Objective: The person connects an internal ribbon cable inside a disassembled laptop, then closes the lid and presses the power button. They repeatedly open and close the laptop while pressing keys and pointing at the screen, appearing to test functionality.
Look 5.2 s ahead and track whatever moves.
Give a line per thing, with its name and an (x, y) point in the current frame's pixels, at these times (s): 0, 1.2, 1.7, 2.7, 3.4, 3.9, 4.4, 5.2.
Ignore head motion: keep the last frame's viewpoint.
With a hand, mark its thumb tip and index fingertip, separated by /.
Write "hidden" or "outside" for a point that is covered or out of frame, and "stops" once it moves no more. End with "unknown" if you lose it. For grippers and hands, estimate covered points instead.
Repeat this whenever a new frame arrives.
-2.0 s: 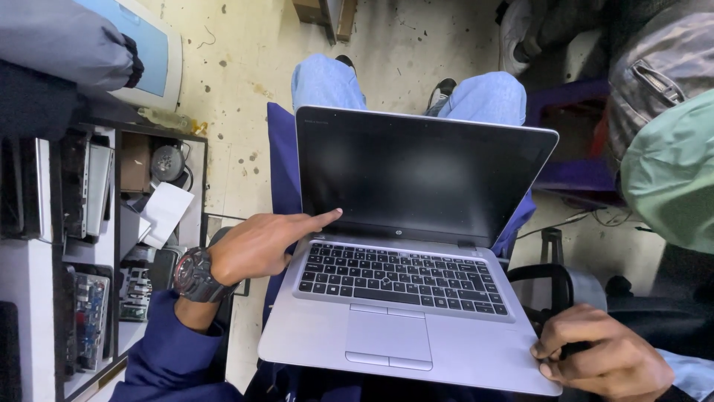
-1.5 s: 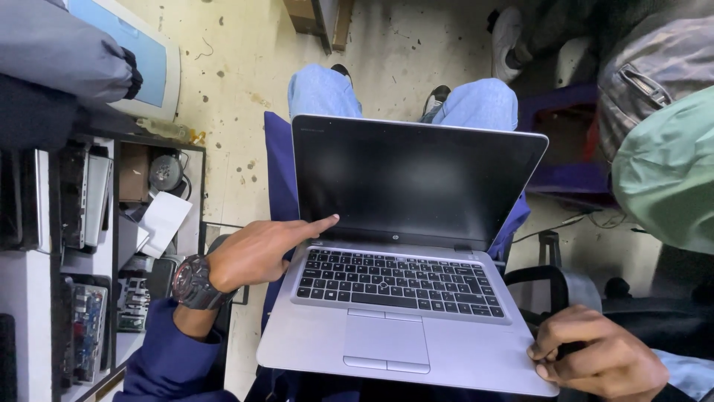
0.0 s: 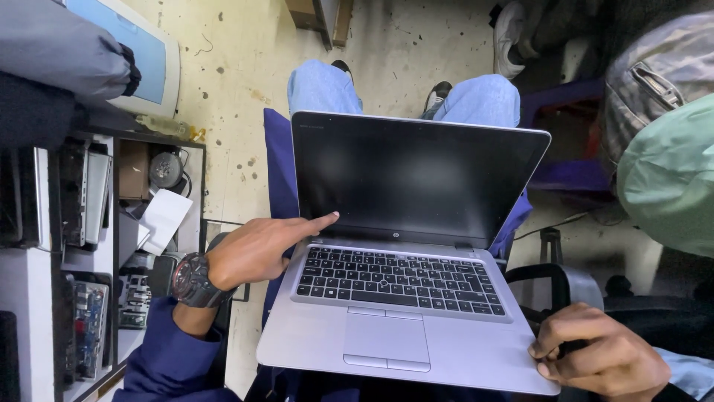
right hand: (542, 370)/(553, 373) (538, 370)/(565, 373) (537, 371)/(572, 375) (541, 368)/(552, 370) (541, 370)/(553, 372) (543, 371)/(561, 374) (543, 371)/(561, 377) (545, 372)/(554, 375)

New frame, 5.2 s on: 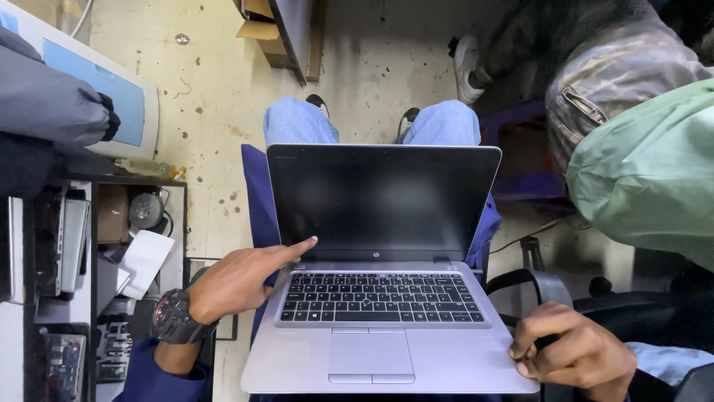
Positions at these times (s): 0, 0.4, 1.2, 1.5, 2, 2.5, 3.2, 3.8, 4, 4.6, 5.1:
silver HP laptop: (376, 266) (376, 264) (376, 266) (375, 265) (381, 247) (385, 231) (382, 228) (381, 228) (381, 230) (381, 228) (382, 237)
left hand: (279, 276)/(315, 236) (276, 278)/(314, 235) (274, 279)/(314, 236) (269, 280)/(313, 236) (250, 283)/(299, 241) (269, 268)/(280, 240) (272, 262)/(271, 255) (283, 257)/(276, 256) (275, 260)/(278, 250) (273, 260)/(285, 237) (281, 290)/(295, 250)
right hand: (521, 372)/(530, 375) (523, 369)/(531, 372) (526, 367)/(531, 372) (527, 366)/(529, 370) (543, 324)/(531, 320) (524, 263)/(508, 256) (486, 273)/(483, 267) (478, 269)/(482, 267) (485, 270)/(480, 267) (495, 272)/(481, 268) (483, 271)/(477, 267)

